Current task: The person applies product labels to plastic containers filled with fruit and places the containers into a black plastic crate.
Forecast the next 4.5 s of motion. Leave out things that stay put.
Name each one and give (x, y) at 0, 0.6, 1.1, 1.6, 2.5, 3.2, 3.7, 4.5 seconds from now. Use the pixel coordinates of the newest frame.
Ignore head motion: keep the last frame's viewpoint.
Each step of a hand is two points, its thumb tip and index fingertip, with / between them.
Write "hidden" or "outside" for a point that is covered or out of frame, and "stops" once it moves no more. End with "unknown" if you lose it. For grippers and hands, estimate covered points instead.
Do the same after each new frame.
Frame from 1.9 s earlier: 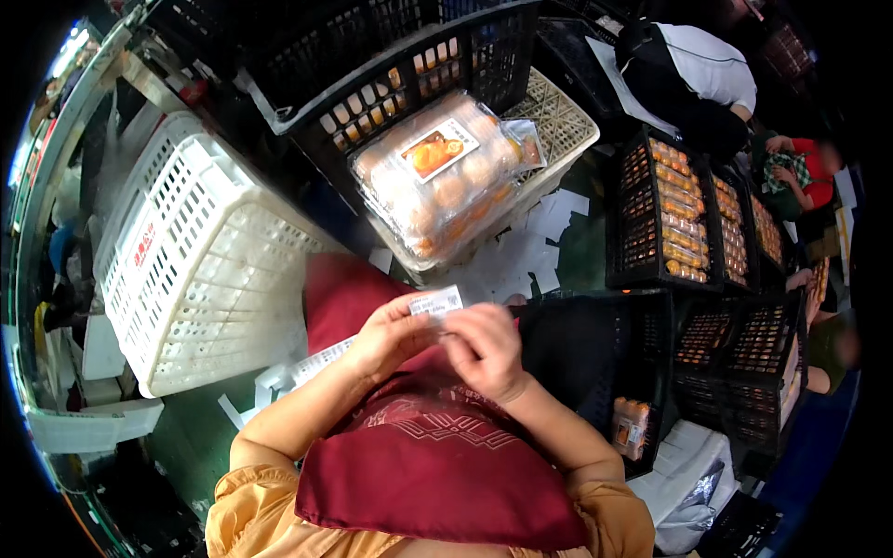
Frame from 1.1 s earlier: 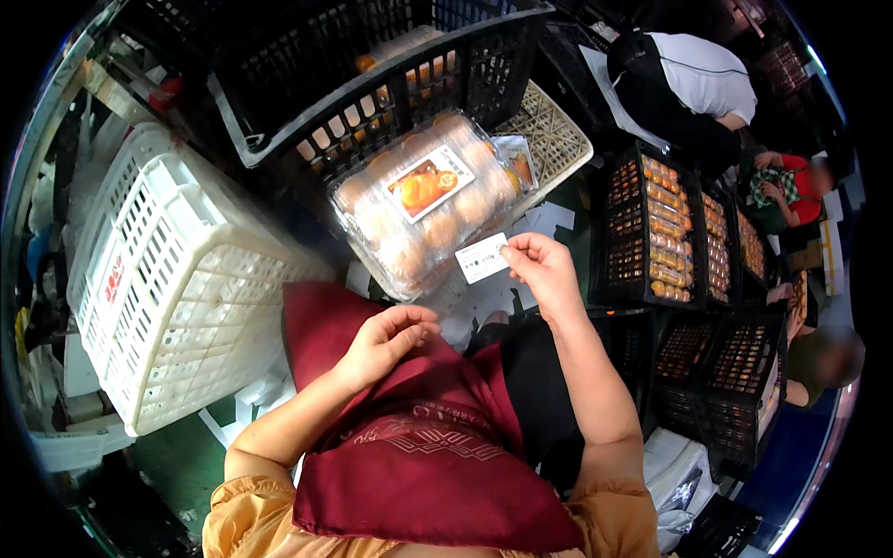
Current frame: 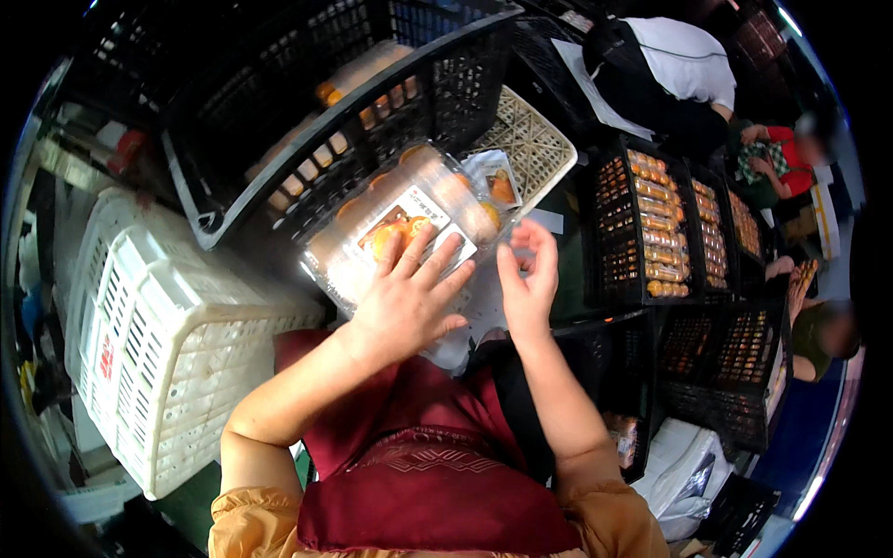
clear plastic box of oranges: (398, 227) (398, 239) (634, 357) (587, 422) (591, 432) (595, 439) hidden hidden
orange picture label: hidden hidden hidden hidden hidden (503, 183) (503, 183) (525, 171)
left hand: (460, 314)/(469, 264) (378, 191)/(375, 163) (530, 300)/(531, 261) (444, 288)/(443, 277) (430, 324)/(435, 313) (461, 351)/(468, 336) (405, 320)/(417, 296) (408, 331)/(417, 301)
right hand: (503, 248)/(523, 223) (408, 248)/(402, 242) (641, 398)/(641, 382) (593, 438)/(602, 431) (607, 453)/(622, 459) (616, 449)/(627, 449) (576, 254)/(573, 250) (533, 177)/(535, 182)

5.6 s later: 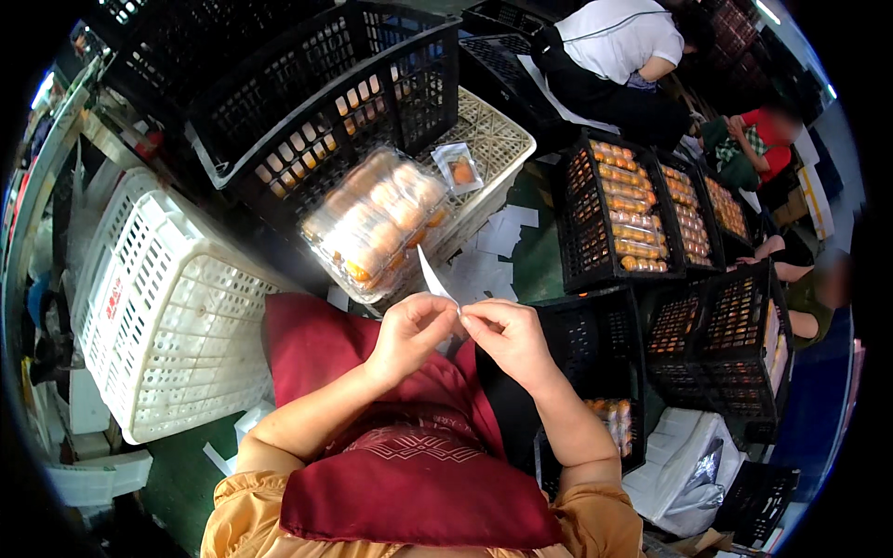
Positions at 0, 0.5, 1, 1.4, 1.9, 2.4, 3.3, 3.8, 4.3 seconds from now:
orange picture label: (437, 280) (448, 286) (539, 280) (439, 281) (393, 210) (376, 203) (381, 193) (376, 201) (376, 201)
label backing sheet: hidden hidden (371, 331) (374, 339) (378, 349) (378, 349) (378, 349) hidden hidden
strip of white labels: hidden hidden (424, 296) (424, 296) (424, 296) (424, 296) hidden hidden (440, 285)
left hand: (454, 315)/(456, 313) (456, 318)/(455, 318) (339, 331)/(332, 322) (423, 308)/(440, 296) (349, 278)/(353, 260) (361, 273)/(361, 250) (397, 245)/(389, 205) (421, 285)/(428, 238) (427, 320)/(431, 298)
right hand: (469, 320)/(467, 312) (470, 321)/(468, 318) (552, 288)/(547, 288) (477, 304)/(486, 291) (422, 197)/(424, 201) (400, 193)/(401, 194) (485, 192)/(485, 185) (446, 294)/(451, 293) (435, 303)/(434, 303)

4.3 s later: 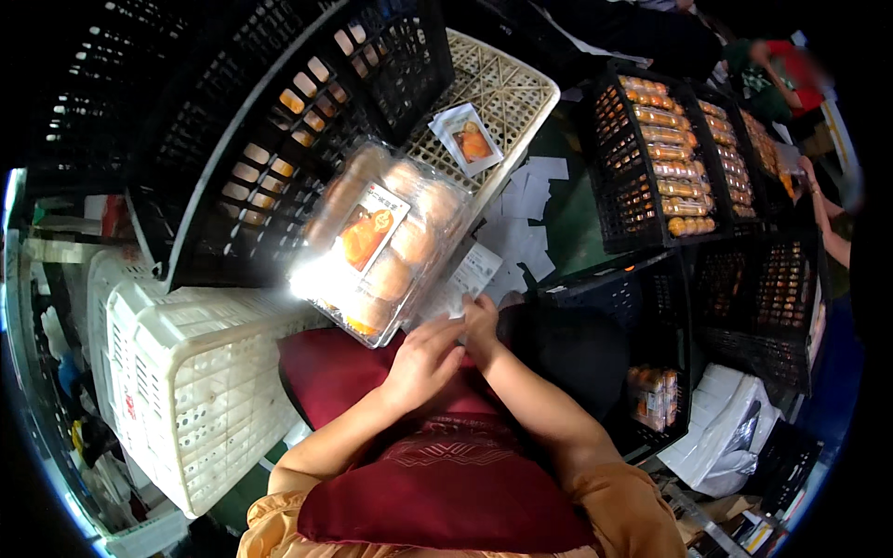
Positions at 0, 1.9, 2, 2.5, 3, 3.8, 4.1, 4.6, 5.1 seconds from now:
strip of white labels: (467, 276) (453, 426) (446, 439) (449, 413) (455, 400) (456, 389) (458, 408) (452, 403) (459, 388)
small white printed label: hidden hidden hidden hidden hidden (500, 358) (468, 378) (442, 359) (453, 289)
left hand: (458, 352)/(459, 324) (445, 402)/(451, 393) (448, 406)/(455, 396) (451, 411)/(451, 399) (449, 401)/(448, 391) (434, 391)/(444, 365) (443, 398)/(457, 372) (443, 393)/(454, 368) (445, 378)/(454, 358)
right hand: (464, 296)/(463, 296) (491, 405)/(490, 398) (477, 409)/(475, 401) (465, 411)/(463, 402) (465, 399)/(465, 392) (512, 376)/(515, 369) (487, 389)/(491, 369) (459, 397)/(467, 351) (467, 281)/(467, 277)

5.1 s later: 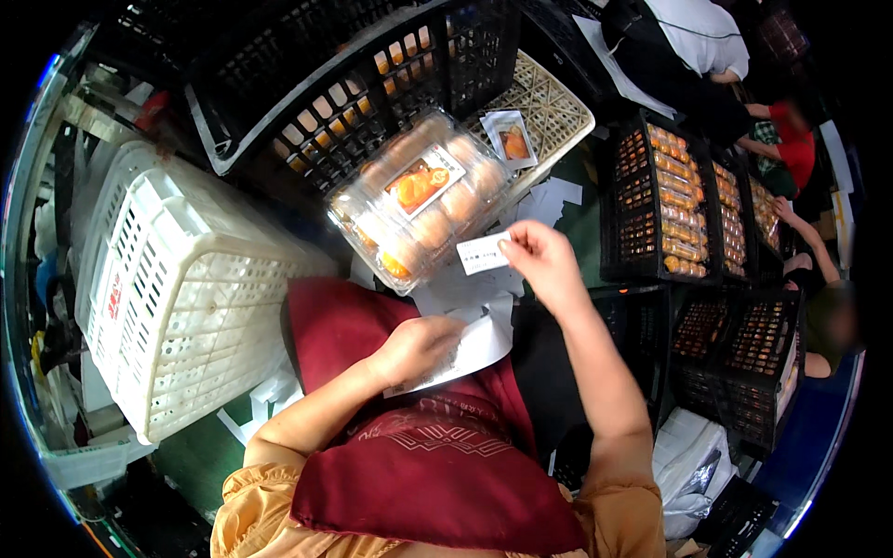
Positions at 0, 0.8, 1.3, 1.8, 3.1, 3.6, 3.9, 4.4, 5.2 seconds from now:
clear plastic box of oranges: (420, 194) (420, 194) (420, 194) (424, 191) (679, 362) (600, 410) (599, 414) (601, 418) (603, 425)
orange picture label: (423, 183) (423, 183) (423, 183) (425, 182) (673, 359) hidden hidden hidden hidden
strip of white labels: (467, 349) (461, 298) (413, 294) (402, 274) (436, 322) (463, 331) (476, 320) (470, 346) (354, 360)
small white printed label: (484, 252) (459, 210) (458, 208) (462, 210) (677, 381) hidden hidden hidden hidden
left hand: (453, 340)/(464, 323) (452, 293)/(455, 283) (442, 284)/(442, 274) (374, 261)/(376, 257) (390, 294)/(401, 292) (435, 319)/(435, 319) (453, 317)/(445, 310) (464, 340)/(460, 322) (269, 345)/(281, 345)
right hand: (499, 247)/(499, 245) (469, 195)/(476, 190) (466, 203)/(474, 155) (487, 225)/(475, 231) (663, 382)/(677, 374) (598, 429)/(600, 429) (603, 429)/(619, 425) (509, 329)/(506, 306) (446, 361)/(446, 352)

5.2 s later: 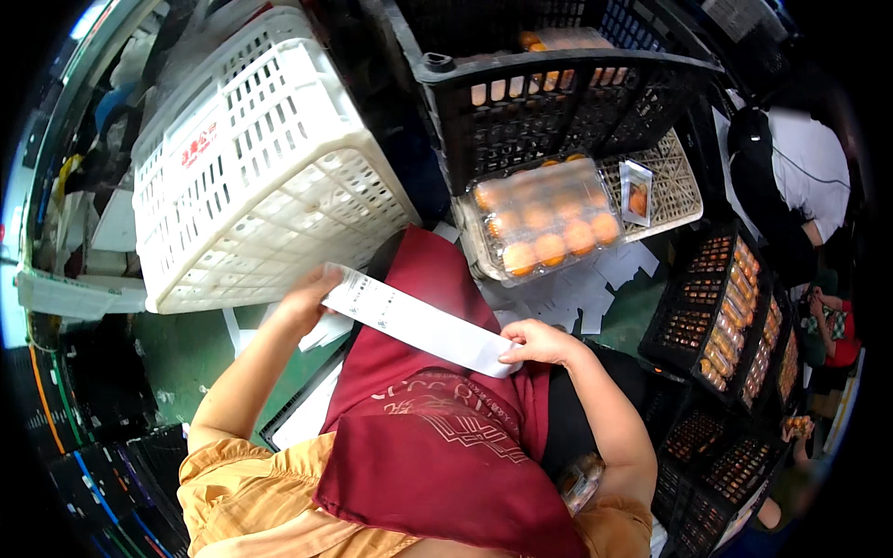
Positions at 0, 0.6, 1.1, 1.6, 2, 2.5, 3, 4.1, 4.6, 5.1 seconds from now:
strip of white labels: (419, 322) (480, 301) (472, 374) (495, 362) (516, 352) (536, 357) (529, 345) (505, 388) (515, 365) (526, 356)
small white printed label: hidden hidden hidden hidden hidden hidden hidden (367, 336) (352, 350) (354, 363)
left hand: (339, 270)/(349, 275) (406, 300)/(414, 295) (457, 359)/(465, 324) (471, 346)/(467, 349) (486, 340)/(480, 342) (511, 357)/(509, 357) (513, 372)/(514, 363) (516, 370)/(519, 362) (505, 358)/(502, 353) (507, 351)/(508, 345)
right hand: (502, 361)/(504, 353) (563, 319)/(565, 296) (498, 361)/(501, 354) (541, 341)/(553, 330) (540, 356)/(523, 348) (590, 368)/(597, 361) (530, 376)/(532, 372) (535, 364)/(538, 354) (533, 371)/(535, 365) (541, 365)/(587, 344)

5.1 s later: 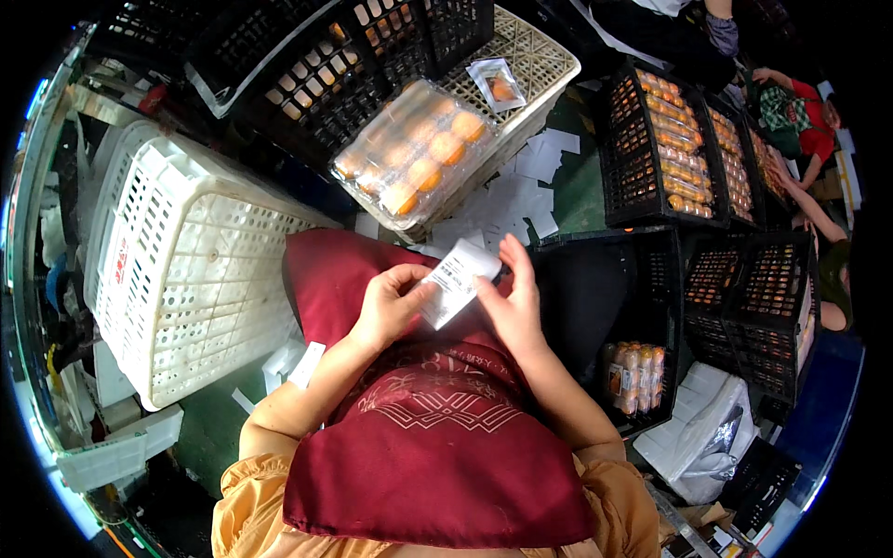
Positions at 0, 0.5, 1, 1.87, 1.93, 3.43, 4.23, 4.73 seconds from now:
strip of white labels: (456, 280) (457, 280) (441, 270) (453, 250) (461, 268) (447, 303) (441, 298) hidden
small white printed label: (307, 365) (303, 367) (314, 368) (324, 358) (323, 359) (310, 371) (315, 372) (288, 369)
small white printed label: hidden hidden hidden (418, 270) (391, 312) (370, 328) (373, 330) (330, 314)
left hand: (434, 285)/(436, 280) (441, 296)/(445, 297) (452, 302)/(451, 294) (433, 297)/(442, 296) (429, 293)/(440, 296) (442, 302)/(439, 292) (435, 300)/(432, 291) (404, 275)/(408, 281)
right hand: (475, 281)/(511, 238) (475, 285)/(473, 286) (459, 296)/(460, 285) (446, 311)/(439, 295) (418, 337)/(408, 319) (461, 308)/(458, 298) (456, 305)/(453, 301) (464, 295)/(478, 248)

